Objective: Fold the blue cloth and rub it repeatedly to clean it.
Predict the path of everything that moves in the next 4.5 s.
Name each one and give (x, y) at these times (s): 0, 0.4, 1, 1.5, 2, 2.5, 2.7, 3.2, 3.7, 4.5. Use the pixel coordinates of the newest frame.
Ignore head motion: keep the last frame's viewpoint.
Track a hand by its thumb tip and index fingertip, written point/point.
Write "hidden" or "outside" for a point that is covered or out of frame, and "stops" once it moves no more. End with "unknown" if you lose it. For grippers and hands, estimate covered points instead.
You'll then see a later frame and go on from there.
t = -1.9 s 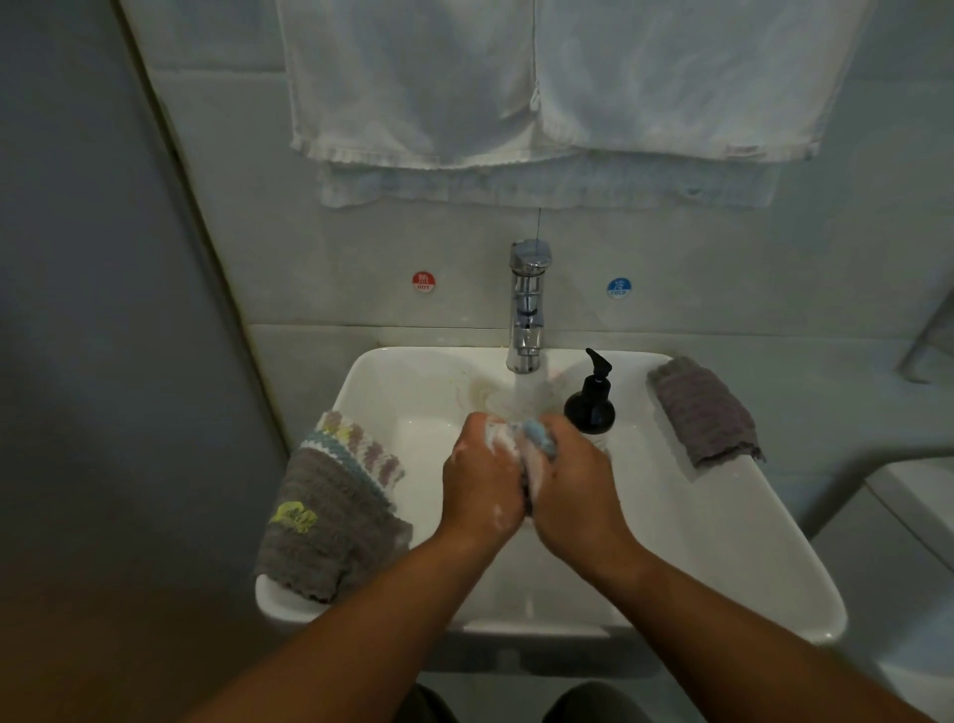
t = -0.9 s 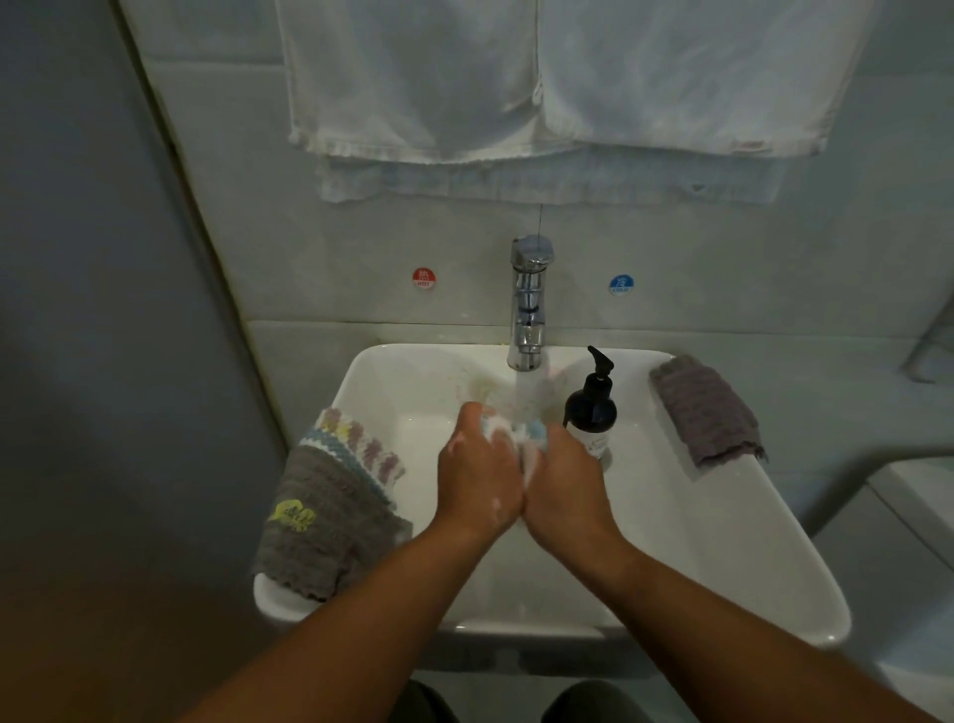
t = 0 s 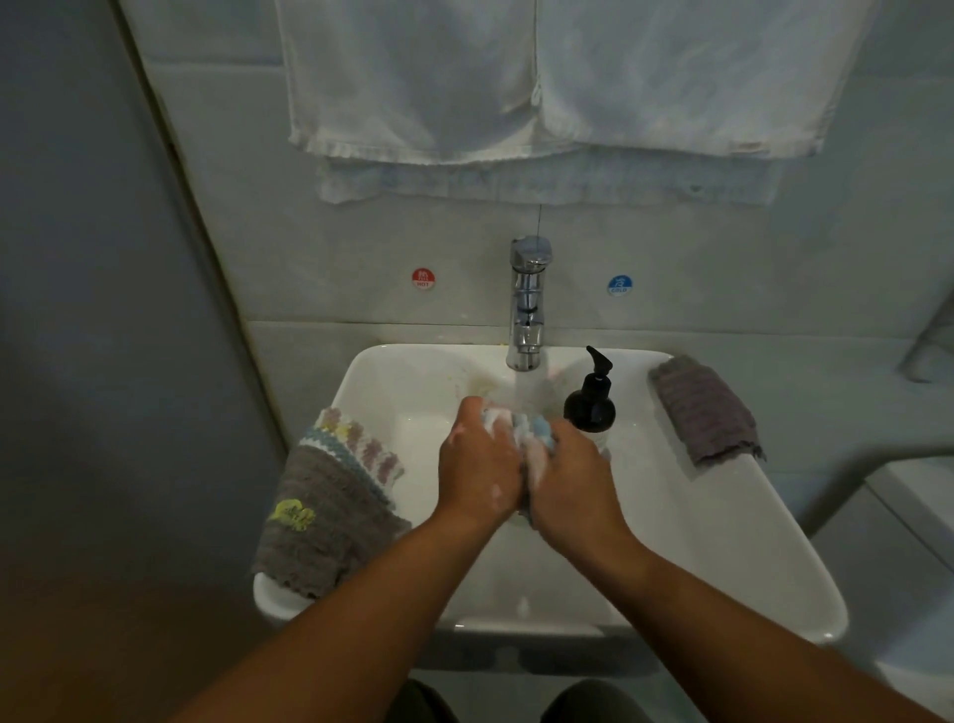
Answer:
blue cloth: (526, 438) (535, 438) (540, 435) (550, 435) (534, 435) (527, 436) (543, 435) (529, 434) (532, 437) (533, 428)
left hand: (497, 407)/(496, 406) (514, 410)/(513, 410) (521, 437)/(528, 429) (535, 437)/(537, 429) (512, 421)/(516, 413) (526, 438)/(516, 419) (536, 441)/(528, 423) (509, 419)/(505, 413) (511, 422)/(511, 417) (533, 437)/(520, 427)
right hand: (526, 432)/(521, 446) (533, 434)/(527, 446) (541, 424)/(538, 425) (555, 416)/(550, 420) (518, 462)/(519, 455) (515, 444)/(523, 433) (538, 436)/(537, 442) (518, 461)/(517, 457) (524, 436)/(527, 437) (532, 423)/(534, 432)

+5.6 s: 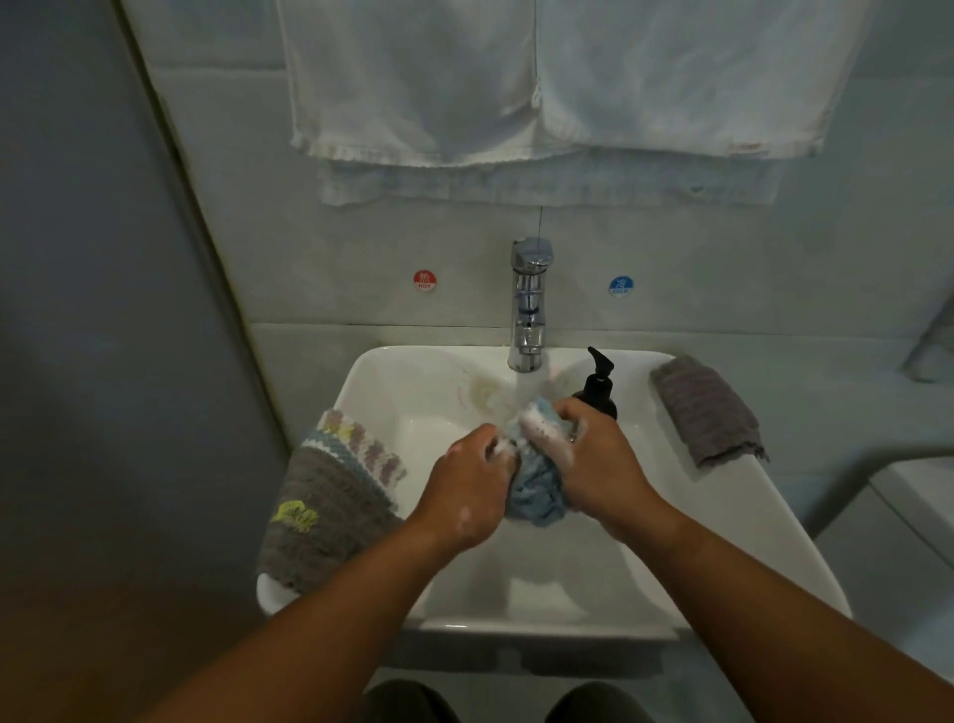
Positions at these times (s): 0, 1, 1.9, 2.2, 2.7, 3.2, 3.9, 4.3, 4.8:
blue cloth: (535, 474) (527, 469) (530, 452) (540, 441) (514, 430) (531, 437) (527, 452) (542, 456) (522, 467)
left hand: (505, 439)/(506, 450) (513, 413)/(500, 403) (508, 399)/(513, 412) (533, 406)/(535, 398) (501, 403)/(507, 404) (526, 439)/(530, 431) (459, 430)/(479, 411) (442, 420)/(453, 413) (507, 437)/(514, 418)
right hand: (521, 434)/(536, 423) (531, 413)/(523, 417) (547, 401)/(538, 403) (548, 399)/(543, 392) (523, 418)/(522, 431) (524, 420)/(532, 421) (572, 432)/(563, 423) (599, 431)/(603, 438) (537, 425)/(527, 435)

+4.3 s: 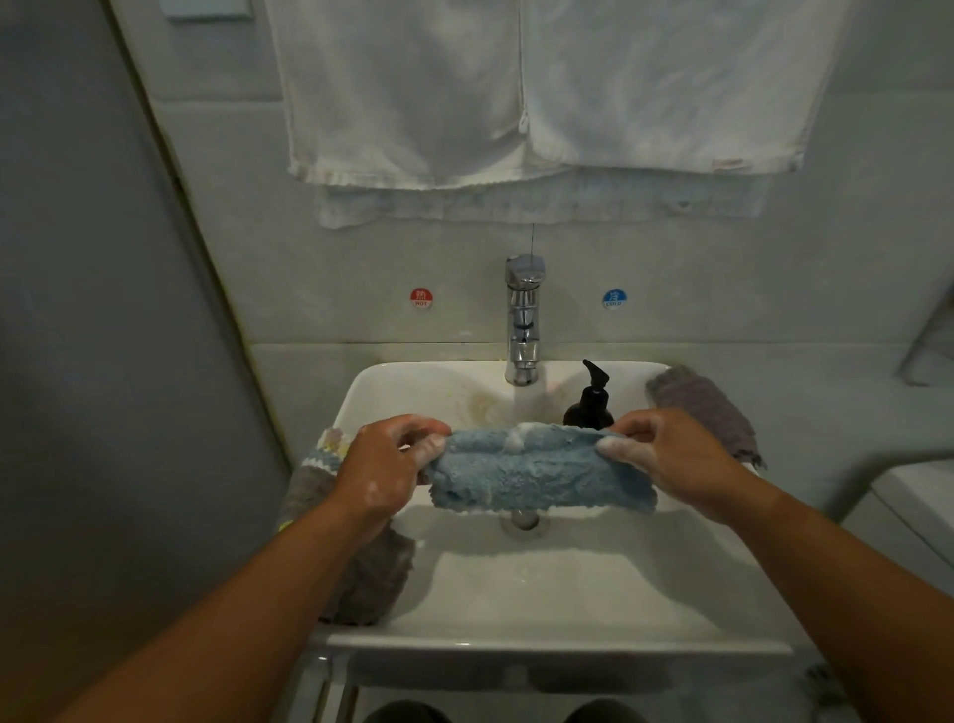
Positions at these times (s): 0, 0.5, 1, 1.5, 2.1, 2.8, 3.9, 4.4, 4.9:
blue cloth: (540, 470) (520, 481) (521, 459) (528, 458) (515, 448) (511, 453) (511, 455) (514, 455) (531, 451)
left hand: (439, 437)/(450, 429) (504, 451)/(511, 433) (509, 432)/(492, 407) (513, 431)/(518, 426) (499, 436)/(496, 428) (492, 440)/(494, 425) (487, 448)/(499, 429) (486, 456)/(502, 440) (507, 451)/(521, 439)
right hand: (595, 444)/(600, 450) (533, 439)/(524, 449) (541, 422)/(531, 419) (537, 407)/(528, 402) (501, 456)/(512, 452) (510, 471)/(514, 453) (508, 468)/(511, 461) (515, 460)/(517, 445) (533, 438)/(535, 439)

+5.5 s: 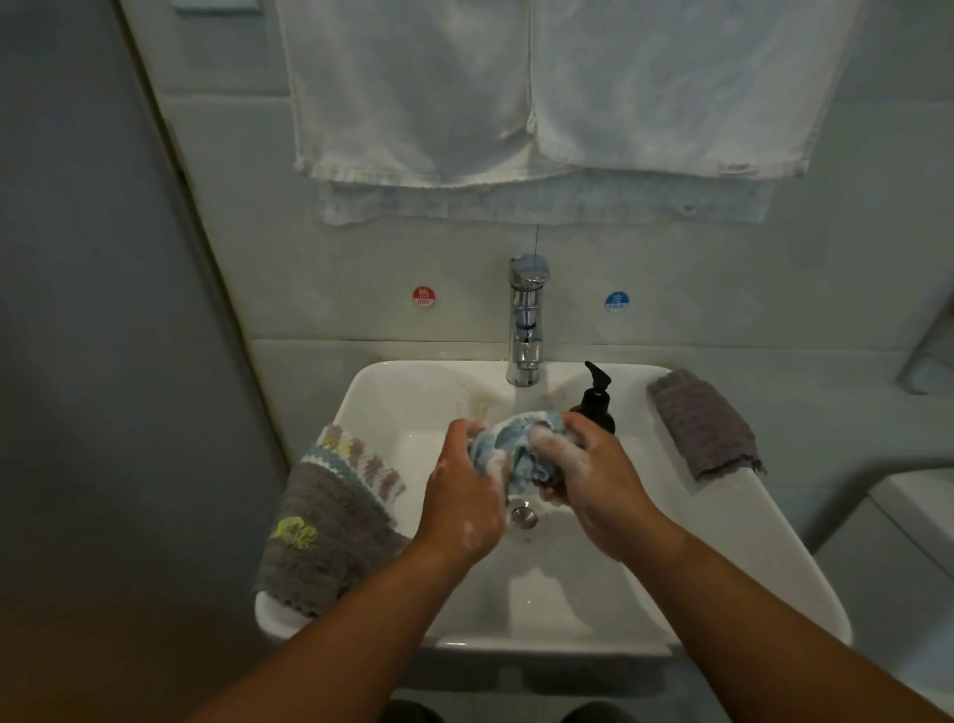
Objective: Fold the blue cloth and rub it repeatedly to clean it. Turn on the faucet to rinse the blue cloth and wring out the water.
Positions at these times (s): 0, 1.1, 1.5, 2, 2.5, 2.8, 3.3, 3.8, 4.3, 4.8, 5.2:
blue cloth: (520, 452) (517, 453) (517, 457) (533, 456) (542, 466) (541, 465) (521, 454) (525, 466) (531, 476) stops
left hand: (493, 448)/(492, 426) (489, 459)/(511, 439) (488, 464)/(509, 441) (504, 474)/(519, 448) (522, 483)/(533, 451) (518, 470)/(524, 450) (504, 441)/(511, 416) (504, 453)/(509, 435) (507, 462)/(516, 445) stops
right hand: (531, 432)/(531, 426) (516, 471)/(521, 470) (519, 477)/(521, 470) (535, 451)/(532, 446) (552, 457)/(545, 461) (543, 452)/(541, 445) (538, 438)/(551, 417) (522, 281)/(527, 263) (524, 262)/(525, 253) (522, 254)/(525, 249) (536, 315)/(558, 276)

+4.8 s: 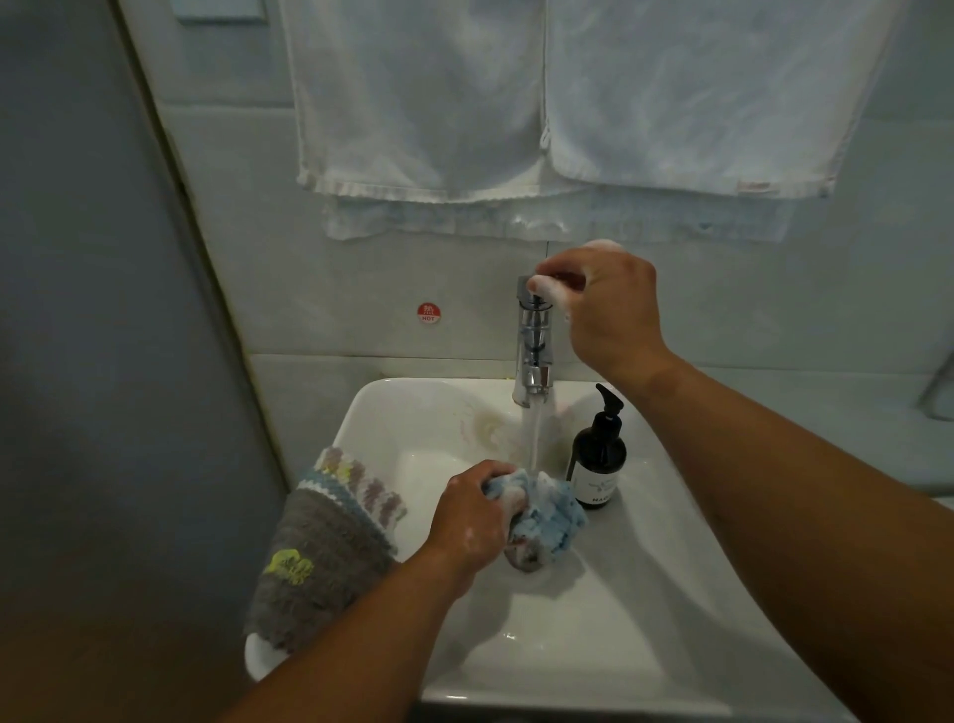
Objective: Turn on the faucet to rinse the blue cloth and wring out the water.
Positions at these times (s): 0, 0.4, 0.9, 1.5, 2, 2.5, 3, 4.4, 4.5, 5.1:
blue cloth: (543, 511) (545, 507) (517, 484) (532, 461) (539, 455) (530, 455) (539, 455) (529, 468) (528, 466) (526, 492)
left hand: (519, 488)/(524, 471) (520, 490)/(525, 474) (496, 467)/(498, 455) (524, 448)/(533, 453) (528, 429)/(532, 433) (528, 443)/(520, 439) (519, 427)/(526, 434) (530, 471)/(525, 434) (533, 474)/(529, 437) (510, 441)/(521, 465)
right hand: (532, 275)/(535, 269) (547, 339)/(571, 298) (517, 473)/(523, 471) (527, 449)/(527, 455) (537, 455)/(531, 463) (528, 441)/(526, 454) (545, 414)/(540, 422) (549, 437)/(542, 425) (545, 442)/(541, 425) (529, 437)/(515, 468)

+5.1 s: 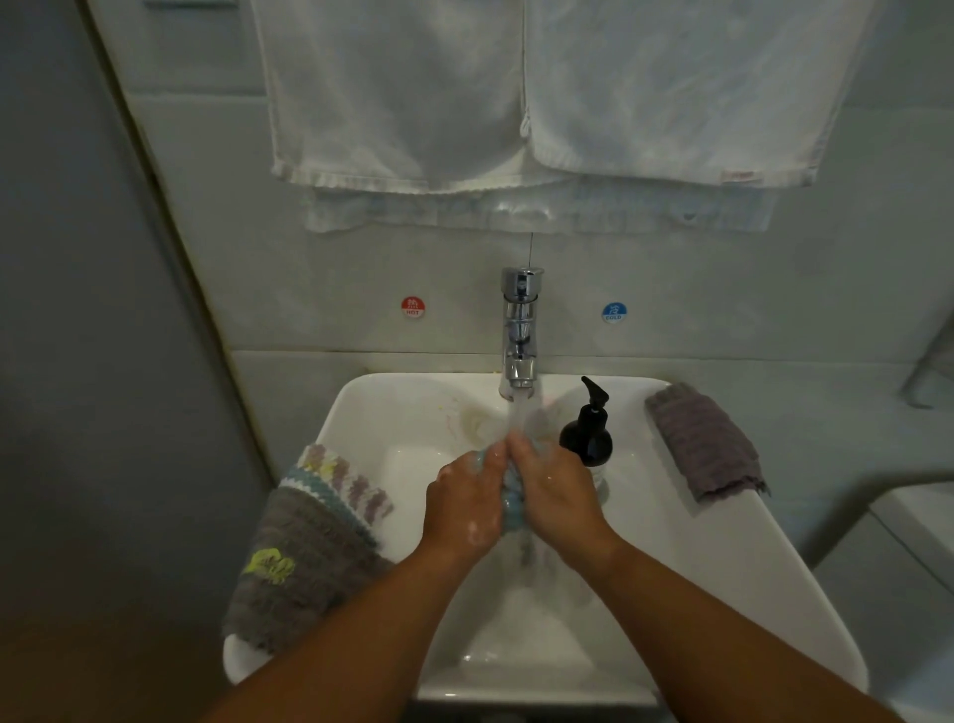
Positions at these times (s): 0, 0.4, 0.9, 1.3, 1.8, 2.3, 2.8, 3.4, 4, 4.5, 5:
blue cloth: (511, 486) (513, 463) (511, 487) (515, 462) (515, 486) (513, 478) (515, 464) (508, 482) (508, 468) (515, 464) (512, 481)
left hand: (495, 435)/(507, 460) (510, 452)/(506, 430) (499, 437)/(503, 467) (508, 463)/(502, 429) (502, 442)/(516, 465) (500, 440)/(505, 449) (505, 467)/(511, 439) (477, 435)/(485, 449) (492, 443)/(489, 442) (512, 466)/(505, 434) (492, 432)/(512, 457)
right hand: (514, 431)/(501, 463) (507, 453)/(507, 430) (517, 435)/(505, 463) (515, 464)/(515, 431) (520, 433)/(512, 457) (518, 437)/(505, 458) (523, 447)/(524, 419) (505, 458)/(499, 453) (514, 447)/(507, 445) (521, 453)/(522, 436) (506, 450)/(501, 456)

